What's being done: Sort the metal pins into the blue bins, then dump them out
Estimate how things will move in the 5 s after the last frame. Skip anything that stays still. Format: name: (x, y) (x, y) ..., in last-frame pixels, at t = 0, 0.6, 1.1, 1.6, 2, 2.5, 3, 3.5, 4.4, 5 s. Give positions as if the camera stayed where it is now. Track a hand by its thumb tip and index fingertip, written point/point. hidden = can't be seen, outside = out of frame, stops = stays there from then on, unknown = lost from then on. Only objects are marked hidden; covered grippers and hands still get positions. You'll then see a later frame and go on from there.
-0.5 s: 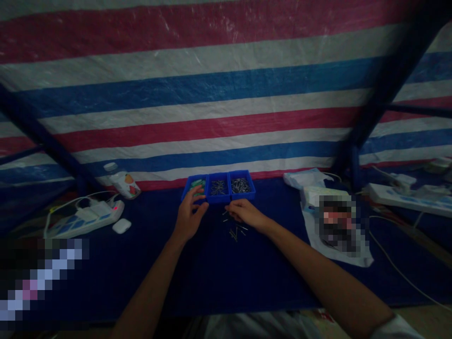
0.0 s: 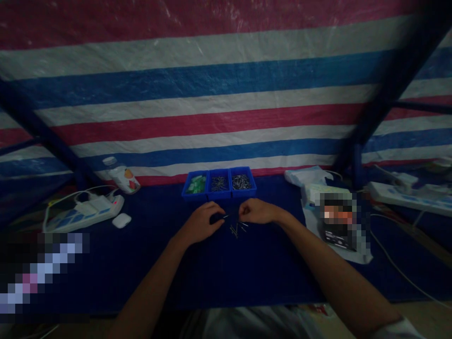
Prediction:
left hand: (223, 219)/(226, 215) (231, 231)/(234, 231) (223, 229)/(223, 228) (223, 227)/(223, 227) (223, 227)/(223, 226) (227, 224)/(227, 224) (231, 227)/(231, 227) (227, 226)/(228, 226) (219, 217)/(220, 217) (218, 215)/(219, 215)
right hand: (242, 219)/(241, 222) (239, 228)/(235, 231) (238, 226)/(233, 229) (234, 223)/(226, 226) (236, 215)/(227, 217) (235, 191)/(235, 196) (231, 191)/(234, 201) (231, 212)/(232, 215) (241, 245)/(241, 242) (228, 218)/(217, 214)

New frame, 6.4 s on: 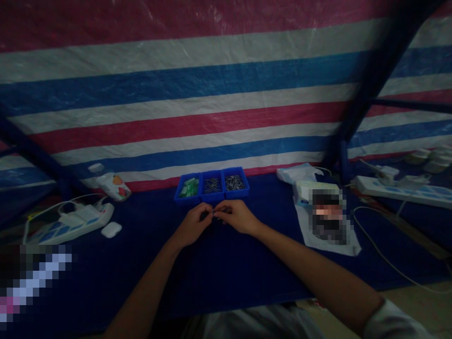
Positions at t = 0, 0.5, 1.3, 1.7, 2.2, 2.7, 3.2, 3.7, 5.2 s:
left hand: (213, 213)/(213, 216) (207, 206)/(207, 208) (214, 211)/(215, 214) (214, 211)/(215, 214) (212, 207)/(212, 211) (212, 210)/(209, 212) (207, 202)/(209, 204) (205, 201)/(206, 203) (208, 203)/(209, 207)
right hand: (214, 215)/(212, 214) (220, 225)/(216, 225) (214, 213)/(211, 210) (215, 212)/(212, 210) (215, 212)/(216, 214) (215, 209)/(212, 203) (216, 209)/(222, 217) (227, 204)/(230, 204) (236, 212)/(230, 213)

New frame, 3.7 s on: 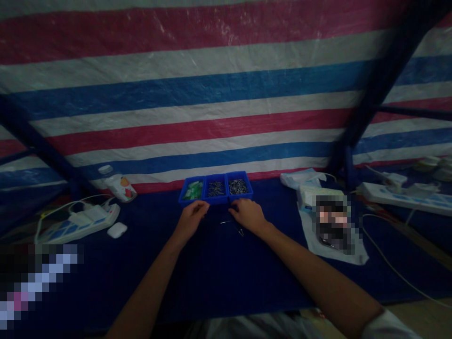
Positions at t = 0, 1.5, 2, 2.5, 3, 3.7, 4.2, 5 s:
left hand: (209, 205)/(210, 207) (212, 207)/(212, 210) (211, 207)/(212, 210) (217, 218)/(216, 214) (219, 220)/(221, 220) (218, 214)/(218, 219) (213, 210)/(214, 215) (211, 206)/(213, 209)
right hand: (231, 209)/(233, 208) (240, 216)/(234, 217) (226, 207)/(235, 215) (224, 220)/(222, 212) (223, 217)/(222, 216) (221, 218)/(215, 215) (219, 211)/(219, 214) (237, 207)/(239, 212)

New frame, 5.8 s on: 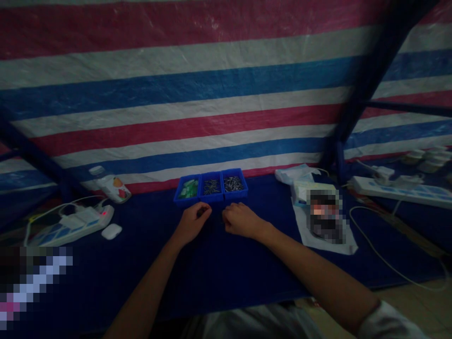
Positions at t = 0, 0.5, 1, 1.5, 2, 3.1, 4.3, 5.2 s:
blue plastic bin: (210, 186) (210, 186) (210, 186) (210, 186) (210, 186) (210, 186) (212, 185) (228, 195)
bunch of dark metal pins: (210, 186) (210, 186) (210, 186) (210, 186) (210, 186) (210, 186) (212, 185) (229, 196)
small bunch of silver pins: hidden hidden (222, 208) (237, 188) hidden hidden hidden hidden
left hand: (211, 209)/(212, 210) (211, 209)/(213, 210) (213, 214)/(214, 211) (217, 228)/(219, 228) (214, 218)/(216, 222) (211, 208)/(210, 210) (212, 199)/(216, 194) (220, 214)/(226, 210)
right hand: (228, 224)/(227, 223) (222, 226)/(216, 219) (220, 210)/(212, 204) (238, 178)/(241, 188) (219, 212)/(217, 207) (219, 204)/(215, 203) (241, 199)/(237, 203) (244, 181)/(239, 179)

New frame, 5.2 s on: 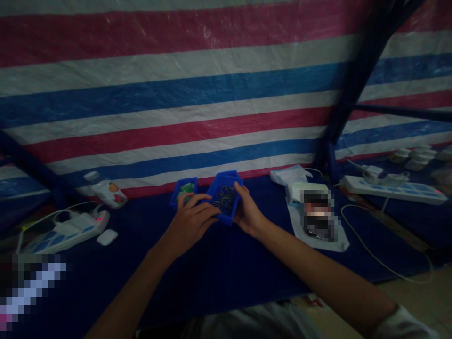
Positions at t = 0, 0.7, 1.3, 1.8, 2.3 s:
blue plastic bin: (222, 198) (238, 208) (220, 197) (213, 203) (213, 205)
bunch of dark metal pins: (224, 200) (235, 214) hidden hidden hidden
left hand: (216, 217)/(222, 213) (203, 211)/(194, 203) (200, 204)/(198, 195) unknown
right hand: (239, 184)/(234, 182) (248, 194)/(256, 191) (217, 205)/(232, 186) (208, 222)/(226, 193) (207, 225)/(221, 192)

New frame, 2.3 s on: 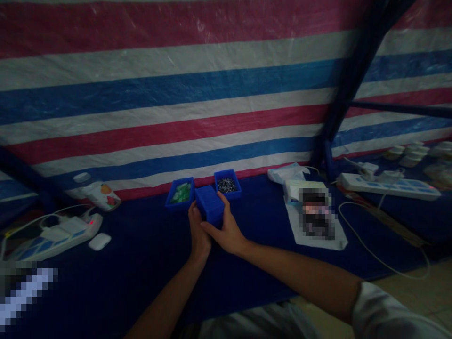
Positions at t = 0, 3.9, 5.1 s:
blue plastic bin: (210, 205) (209, 205) (221, 186)
left hand: (195, 208)/(198, 200) (189, 212)/(192, 204) (217, 208)/(224, 206)
right hand: (203, 226)/(218, 192) (209, 222)/(216, 189) (238, 179)/(232, 175)

